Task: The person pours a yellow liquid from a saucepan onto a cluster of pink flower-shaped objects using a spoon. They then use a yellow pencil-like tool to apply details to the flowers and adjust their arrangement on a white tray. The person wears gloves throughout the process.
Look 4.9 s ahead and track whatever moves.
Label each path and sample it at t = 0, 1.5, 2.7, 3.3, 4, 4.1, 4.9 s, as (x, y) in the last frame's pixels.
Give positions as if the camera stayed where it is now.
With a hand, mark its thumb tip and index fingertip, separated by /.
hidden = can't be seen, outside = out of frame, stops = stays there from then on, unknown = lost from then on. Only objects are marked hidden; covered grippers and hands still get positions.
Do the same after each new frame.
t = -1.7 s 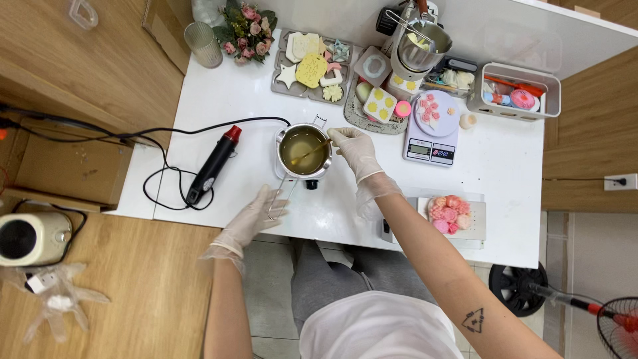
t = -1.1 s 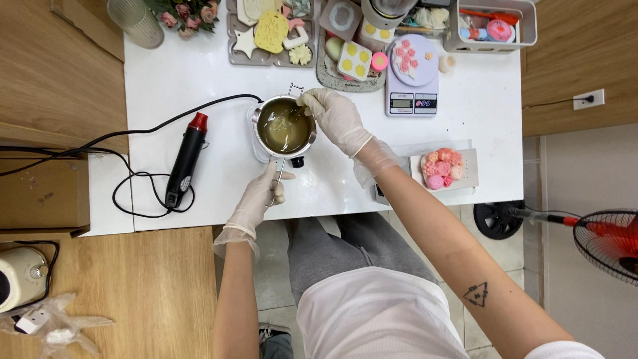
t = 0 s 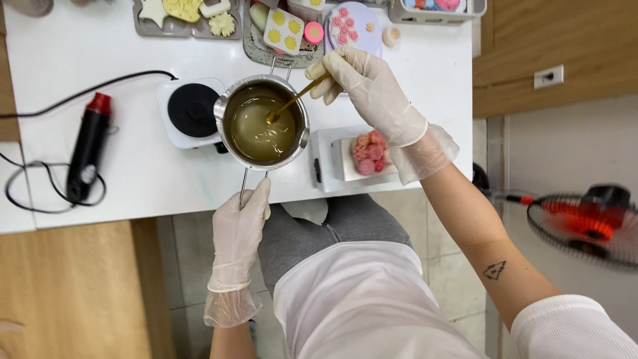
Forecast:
steel saucepan with wire handle: (262, 124) (292, 139) (299, 138) (301, 139) (301, 139) (301, 140) (295, 140)
long gold spoon: (297, 97) (316, 109) (326, 107) (326, 107) (326, 108) (325, 108) (318, 108)
left hand: (266, 182)/(264, 213) (300, 195)/(301, 218) (303, 193)/(302, 211) (304, 194)/(302, 217) (304, 193)/(302, 210) (303, 192)/(301, 209) (300, 188)/(305, 208)
right hand: (332, 57)/(314, 74) (328, 78)/(324, 96) (338, 81)/(331, 96) (338, 80)/(333, 98) (338, 81)/(333, 99) (338, 80)/(333, 99) (327, 84)/(321, 99)

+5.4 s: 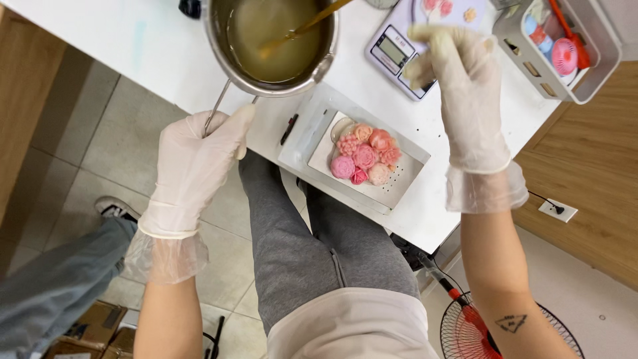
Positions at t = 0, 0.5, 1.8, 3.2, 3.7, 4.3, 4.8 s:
steel saucepan with wire handle: (271, 36) outside outside (155, 20) stops
cluster of pink wax flowers: (365, 156) (365, 156) (438, 125) (426, 151) (415, 176) (409, 181) (410, 186)
left hand: (250, 112)/(238, 150) (212, 16)/(209, 49) outside/(199, 11) (344, 191)/(347, 191) (358, 191)/(358, 185) (365, 196)/(362, 186) (365, 200)/(361, 190)
right hand: (438, 32)/(415, 35) (524, 178)/(510, 170) (405, 170)/(449, 94) (400, 191)/(426, 123) (392, 204)/(416, 140) (391, 209)/(416, 145) (389, 211)/(421, 151)

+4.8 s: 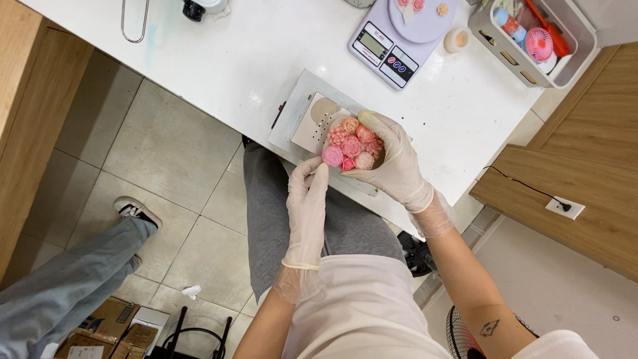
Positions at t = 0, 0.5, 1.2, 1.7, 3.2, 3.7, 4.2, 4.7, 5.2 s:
left hand: (323, 167)/(321, 161) (317, 169)/(319, 160) (318, 164)/(322, 149) stops

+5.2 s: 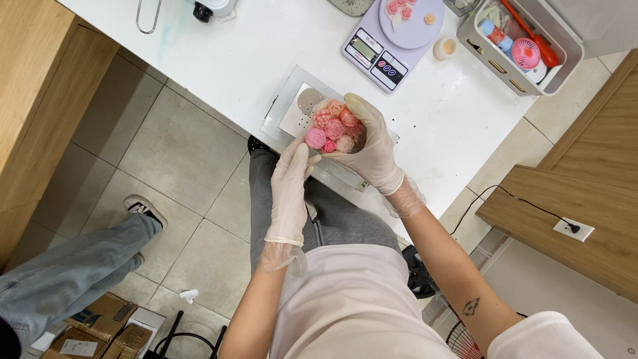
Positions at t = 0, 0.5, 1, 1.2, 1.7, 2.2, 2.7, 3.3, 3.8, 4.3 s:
cluster of pink wax flowers: (333, 128) (332, 128) (333, 133) (335, 136) (339, 142) (343, 141) (339, 127) (337, 126) (340, 134) (341, 131)
right hand: (323, 156)/(351, 102) (322, 156)/(350, 102) (325, 157)/(350, 109) (326, 155)/(352, 110) (331, 150)/(352, 122) (328, 142)/(359, 129) (324, 149)/(355, 92) (320, 151)/(352, 89) (327, 159)/(353, 99) (327, 158)/(353, 99)

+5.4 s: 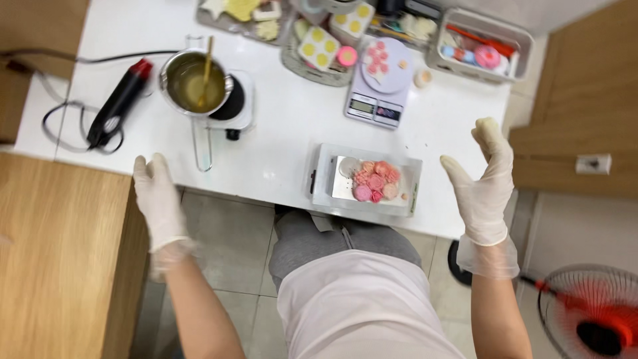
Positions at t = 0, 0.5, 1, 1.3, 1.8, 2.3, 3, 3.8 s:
tiny peach wax flower: (405, 196) (405, 196) (405, 196) (390, 179) (387, 168) (375, 169) (377, 168) hidden
left hand: (155, 156)/(140, 156) (168, 102)/(194, 107) (184, 99)/(207, 106) (173, 117)/(191, 122) (136, 164)/(139, 167) (173, 177)/(179, 176) (175, 177)/(182, 176) (146, 151)/(154, 154)
right hand: (441, 161)/(483, 122) (431, 194)/(466, 176) (391, 182)/(400, 165) (392, 178)/(397, 164) (401, 171)/(400, 166) (384, 171)/(389, 163) (395, 169)/(394, 161) (400, 174)/(406, 161)

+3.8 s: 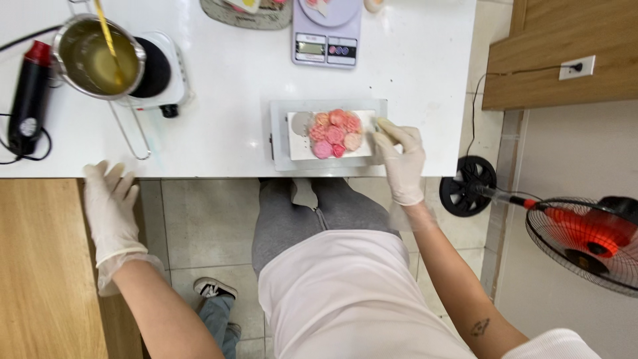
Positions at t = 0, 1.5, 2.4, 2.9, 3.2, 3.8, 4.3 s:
steel saucepan with wire handle: (99, 58) (262, 141) (265, 162) (268, 159) (262, 158) (261, 152) (265, 150)
long gold spoon: (109, 42) (276, 104) (286, 99) (298, 93) (302, 81) (304, 77) (328, 75)
left hand: (90, 164)/(106, 161) (292, 200)/(300, 220) (305, 206)/(317, 221) (306, 204)/(317, 220) (301, 202)/(312, 216) (299, 196)/(310, 209) (301, 194)/(312, 208)
right hand: (376, 136)/(381, 122) (291, 88)/(278, 83) (295, 79)/(288, 100) (313, 68)/(306, 90) (320, 54)/(313, 76) (323, 48)/(315, 71) (352, 44)/(342, 66)

